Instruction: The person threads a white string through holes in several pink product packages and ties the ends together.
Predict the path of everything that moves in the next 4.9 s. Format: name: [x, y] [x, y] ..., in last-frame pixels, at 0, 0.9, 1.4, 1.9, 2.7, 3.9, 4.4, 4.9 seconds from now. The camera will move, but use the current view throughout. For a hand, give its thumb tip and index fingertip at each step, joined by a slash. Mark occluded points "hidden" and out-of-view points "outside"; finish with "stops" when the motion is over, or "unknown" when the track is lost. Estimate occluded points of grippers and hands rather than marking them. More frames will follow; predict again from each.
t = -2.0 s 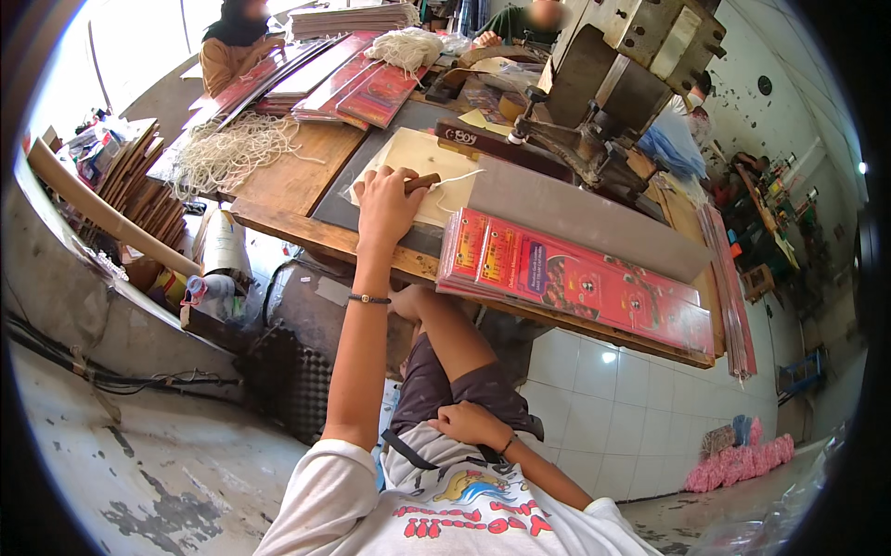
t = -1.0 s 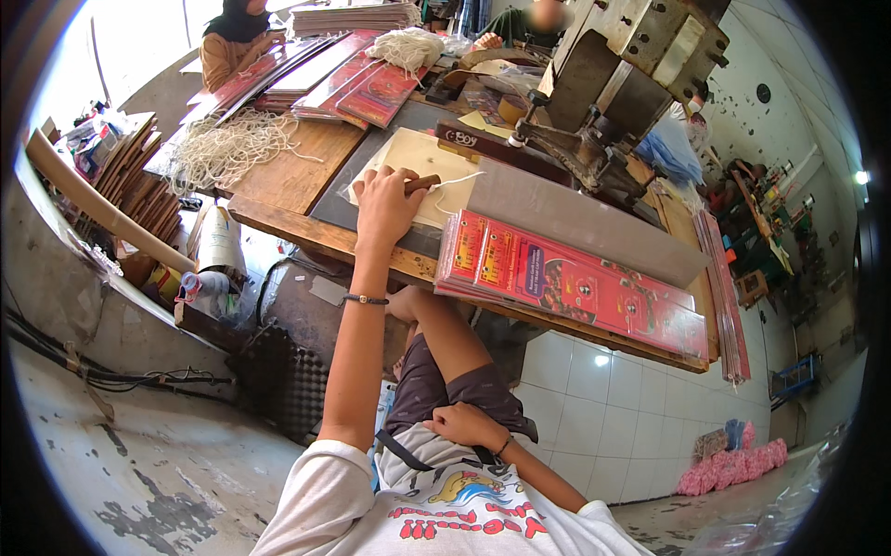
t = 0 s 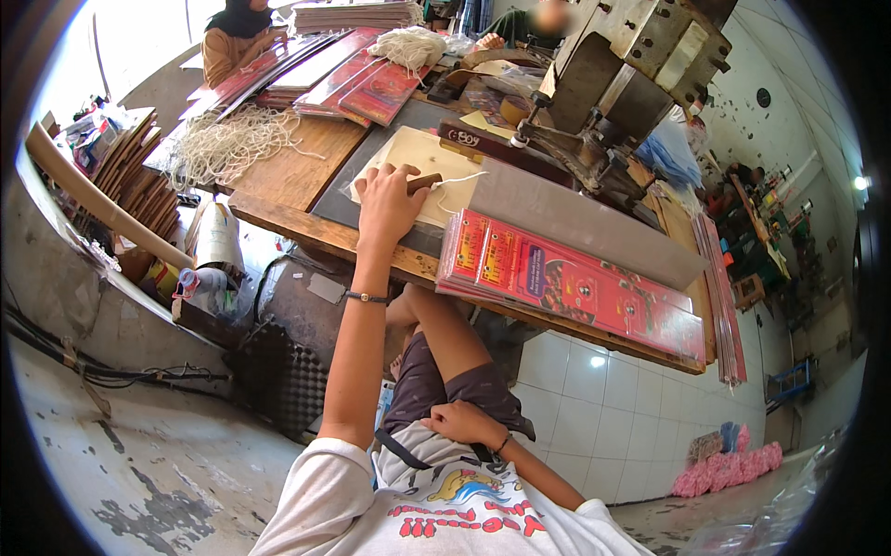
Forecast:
white string: hidden hidden [429, 284] [555, 409] [733, 335] [587, 315] [618, 312] [622, 306]
long pink product package: [575, 282] [575, 282] [575, 282] [575, 282] [575, 282] [583, 290] [585, 288] [594, 293]
left hand: [426, 188]/[416, 170] [304, 151]/[310, 148] [514, 385]/[519, 375] [501, 415]/[506, 411] [492, 247]/[487, 215] [502, 311]/[485, 243] [547, 287]/[515, 220] [497, 249]/[485, 201]
right hand: [422, 422]/[438, 423] [427, 418]/[432, 416] [545, 415]/[545, 370] [636, 399]/[624, 384] [663, 267]/[674, 236] [521, 237]/[515, 229] [547, 244]/[540, 237] [552, 231]/[552, 212]

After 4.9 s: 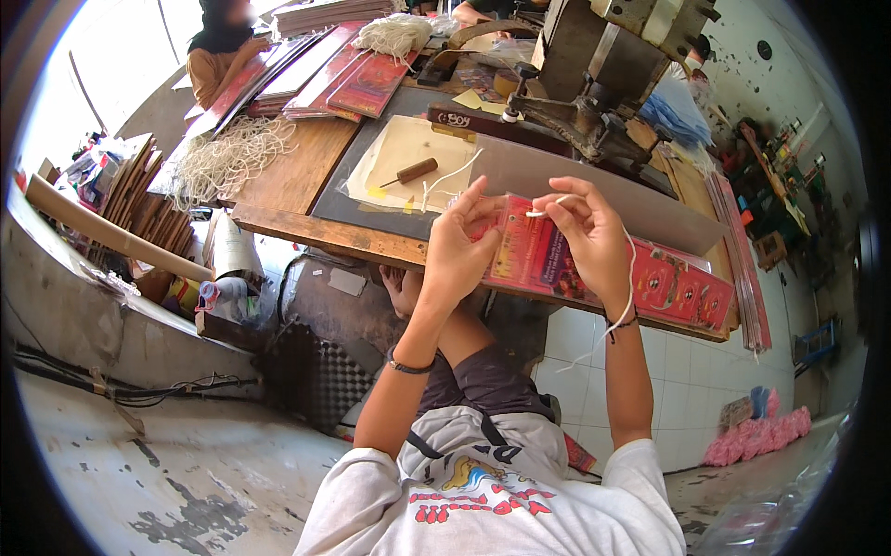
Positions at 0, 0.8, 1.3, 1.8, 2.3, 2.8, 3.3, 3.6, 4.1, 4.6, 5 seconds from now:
white string: [632, 278] [600, 266] [589, 236] [574, 229] [567, 228] [558, 235] [544, 240] [542, 236] [534, 237] [540, 235] [558, 229]
long pink product package: [606, 264] [582, 300] [596, 270] [587, 255] [587, 255] [592, 257] [583, 271] [590, 267] [603, 255] [607, 258] [600, 256]
left hand: [498, 229]/[481, 180] [504, 210]/[499, 194] [488, 196]/[481, 182] [477, 193]/[472, 175] [458, 194]/[479, 185] [470, 191]/[475, 191] [452, 192]/[463, 194] [450, 193]/[465, 193] [432, 219]/[440, 209] [447, 224]/[450, 212] [458, 226]/[463, 213]
right hand: [551, 205]/[549, 185] [526, 198]/[526, 179] [505, 177]/[502, 159] [490, 176]/[487, 158] [489, 181]/[488, 164] [488, 189]/[484, 172] [473, 194]/[470, 174] [473, 191]/[469, 175] [476, 204]/[471, 198] [475, 209]/[472, 201] [481, 210]/[480, 203]

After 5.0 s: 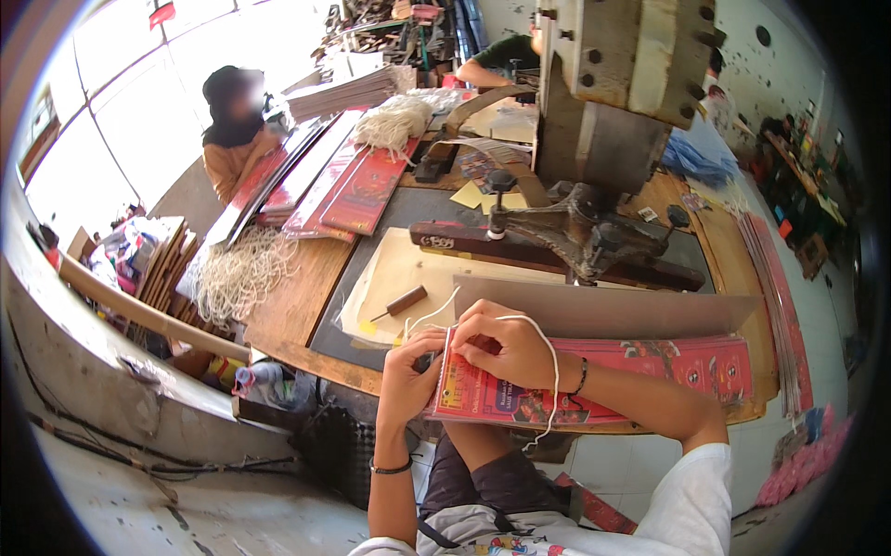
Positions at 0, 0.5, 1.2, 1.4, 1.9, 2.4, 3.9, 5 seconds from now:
white string: [553, 356] [554, 326] [372, 377] [379, 394] [407, 405] [393, 363] stops
long pink product package: [599, 382] [574, 381] [573, 381] [573, 380] [573, 384] [584, 381] stops
left hand: [449, 357]/[453, 343] [434, 343]/[434, 339] [253, 360]/[256, 352] [280, 390]/[282, 385] [447, 446]/[439, 443] [451, 386]/[444, 366] [440, 382]/[436, 371] [430, 378]/[426, 373]
right hand: [463, 350]/[460, 345] [476, 341]/[466, 331] [468, 331]/[451, 322] [469, 330]/[455, 296] [457, 358]/[441, 352] [458, 389]/[439, 372] [455, 383]/[452, 371] [455, 378]/[453, 369]

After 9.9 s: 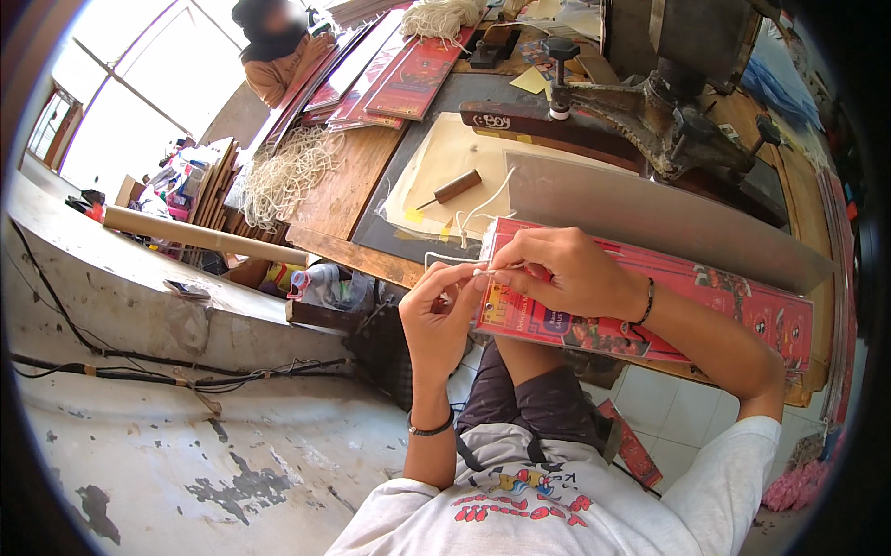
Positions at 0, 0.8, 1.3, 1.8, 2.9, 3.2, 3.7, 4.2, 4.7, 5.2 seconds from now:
left hand: [483, 278]/[478, 266] [479, 279]/[479, 267] [482, 276]/[482, 271] [485, 274]/[484, 263] [481, 273]/[479, 267] [480, 275]/[478, 271] [473, 274]/[475, 270] [490, 279]/[488, 264] [492, 282]/[489, 266] [500, 291]/[491, 278]
right hand: [501, 279]/[500, 267] [501, 283]/[499, 273] [499, 282]/[499, 266] [501, 282]/[501, 269] [499, 283]/[501, 271] [501, 281]/[502, 269] [504, 283]/[503, 270] [503, 285]/[503, 274] [504, 275]/[514, 269] [507, 282]/[522, 277]

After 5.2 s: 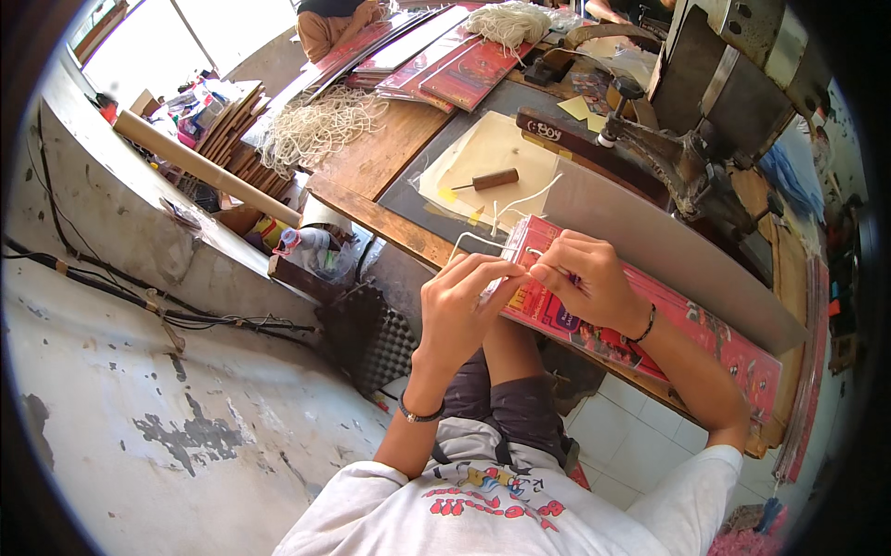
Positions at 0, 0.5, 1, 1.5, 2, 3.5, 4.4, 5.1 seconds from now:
white string: [465, 235] [463, 241] [463, 242] [465, 240] [465, 238] [469, 280] [473, 278] [472, 273]
long pink product package: [649, 318] [649, 318] [649, 318] [649, 318] [649, 318] [649, 318] [664, 337] [646, 324]
left hand: [520, 282]/[516, 267] [516, 301]/[509, 293] [515, 301]/[503, 296] [508, 303]/[506, 293] [513, 315]/[515, 291] [488, 334]/[481, 321] [475, 319]/[478, 320] [478, 301]/[478, 295]
right hand: [532, 274]/[544, 274] [526, 297]/[534, 289] [525, 301]/[533, 292] [525, 301]/[538, 296] [520, 308]/[535, 301] [522, 308]/[526, 300] [512, 303]/[512, 290] [509, 312]/[507, 288]

